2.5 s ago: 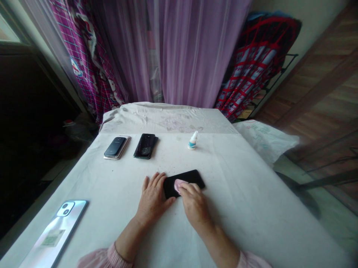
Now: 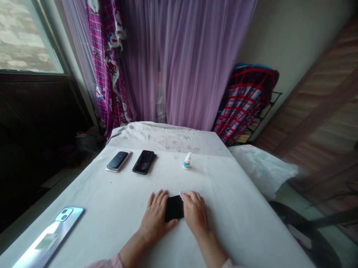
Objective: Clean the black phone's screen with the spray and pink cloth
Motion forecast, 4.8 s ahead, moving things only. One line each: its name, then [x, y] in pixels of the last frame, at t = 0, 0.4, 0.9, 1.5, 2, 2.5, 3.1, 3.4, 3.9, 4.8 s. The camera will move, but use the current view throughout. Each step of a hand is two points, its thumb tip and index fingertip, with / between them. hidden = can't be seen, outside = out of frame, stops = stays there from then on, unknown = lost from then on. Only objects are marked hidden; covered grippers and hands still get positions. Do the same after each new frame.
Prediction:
black smartphone: [176, 207] [181, 206] [180, 204] [181, 204] [181, 205] [185, 200] [184, 200] [179, 200] [183, 198] [179, 200]
pink cloth: [182, 195] [192, 193] [189, 192] [195, 193] [195, 194] [200, 191] [197, 192] [183, 191] [194, 191] [182, 193]
left hand: [176, 221]/[171, 197] [176, 221]/[172, 195] [176, 219]/[174, 194] [173, 219]/[174, 193] [174, 220]/[174, 194] [180, 218]/[176, 190] [178, 212]/[175, 188] [179, 212]/[175, 190] [178, 210]/[176, 189] [176, 213]/[175, 189]
right hand: [186, 198]/[179, 194] [196, 194]/[189, 190] [191, 195]/[184, 192] [199, 196]/[193, 191] [199, 195]/[193, 191] [203, 192]/[199, 186] [198, 192]/[193, 190] [186, 193]/[180, 190] [196, 193]/[189, 189] [186, 195]/[180, 191]

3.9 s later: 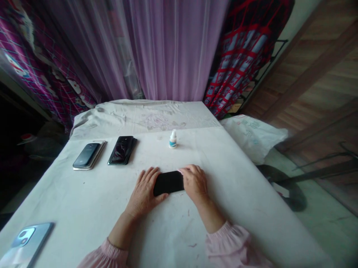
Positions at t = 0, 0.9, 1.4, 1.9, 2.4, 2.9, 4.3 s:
pink cloth: [182, 170] [169, 176] [174, 175] [188, 177] [189, 180] [190, 192] [173, 194]
left hand: [167, 194]/[162, 173] [166, 197]/[162, 174] [166, 201]/[162, 176] [165, 205]/[157, 183] [166, 207]/[157, 183] [168, 199]/[161, 176] [166, 195]/[164, 195]
right hand: [184, 173]/[177, 170] [174, 177]/[167, 174] [179, 177]/[172, 175] [192, 168]/[190, 170] [191, 172]/[193, 164] [193, 169]/[188, 174] [182, 189]/[180, 188]

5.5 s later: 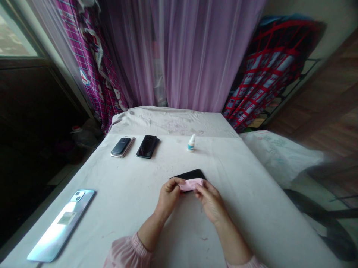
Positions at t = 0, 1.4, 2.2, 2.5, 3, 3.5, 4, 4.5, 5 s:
black smartphone: [189, 176] [185, 183] [183, 183] [184, 182] [185, 182] [185, 182] [188, 180] [185, 181] [182, 183]
pink cloth: [191, 185] [197, 170] [186, 172] [197, 169] [198, 169] [197, 170] [175, 174] [198, 169] [187, 172]
left hand: [183, 185]/[183, 184] [178, 198]/[173, 176] [177, 196]/[172, 176] [177, 195]/[172, 176] stops
right hand: [196, 184]/[195, 181] [199, 179]/[191, 169] [193, 180]/[184, 171] [202, 178]/[193, 169] [205, 179]/[195, 169] [203, 179]/[193, 169] [180, 183]/[173, 174] [204, 174]/[194, 168] [192, 174]/[184, 170]

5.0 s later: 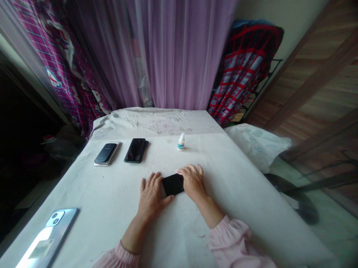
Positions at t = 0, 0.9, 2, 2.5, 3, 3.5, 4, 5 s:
pink cloth: [180, 172] [189, 172] [193, 169] [193, 171] [199, 180] [198, 179] [196, 175] [188, 169]
right hand: [185, 173]/[177, 171] [196, 182]/[187, 172] [200, 178]/[190, 168] [202, 180]/[191, 169] [210, 195]/[197, 180] [209, 194]/[195, 180] [206, 188]/[193, 176] [195, 179]/[185, 169]

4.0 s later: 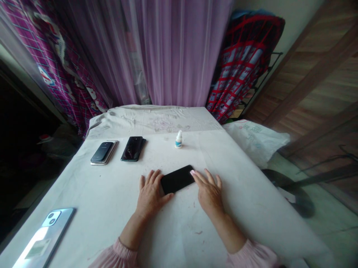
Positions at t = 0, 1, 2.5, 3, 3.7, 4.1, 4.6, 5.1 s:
pink cloth: [193, 173] [185, 166] [178, 186] [187, 177] [190, 179] [185, 169] [186, 171] [185, 174]
right hand: [203, 185]/[191, 173] [193, 176]/[182, 167] [180, 189]/[176, 191] [191, 176]/[187, 177] [192, 182]/[189, 178] [186, 168]/[183, 169] [189, 171]/[183, 171] [185, 173]/[182, 175]

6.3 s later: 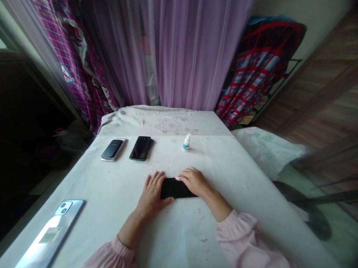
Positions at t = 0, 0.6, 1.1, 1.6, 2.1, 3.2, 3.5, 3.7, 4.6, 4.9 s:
pink cloth: [179, 178] [182, 185] [179, 178] [184, 177] [191, 190] [198, 170] [192, 173] [190, 171] [187, 174] [180, 176]
right hand: [179, 178]/[177, 179] [184, 187]/[177, 189] [183, 179]/[176, 178] [188, 178]/[181, 178] [195, 192]/[187, 190] [203, 171]/[196, 168] [195, 174]/[189, 172] [194, 172]/[187, 171] [189, 174]/[183, 174] [184, 176]/[178, 177]

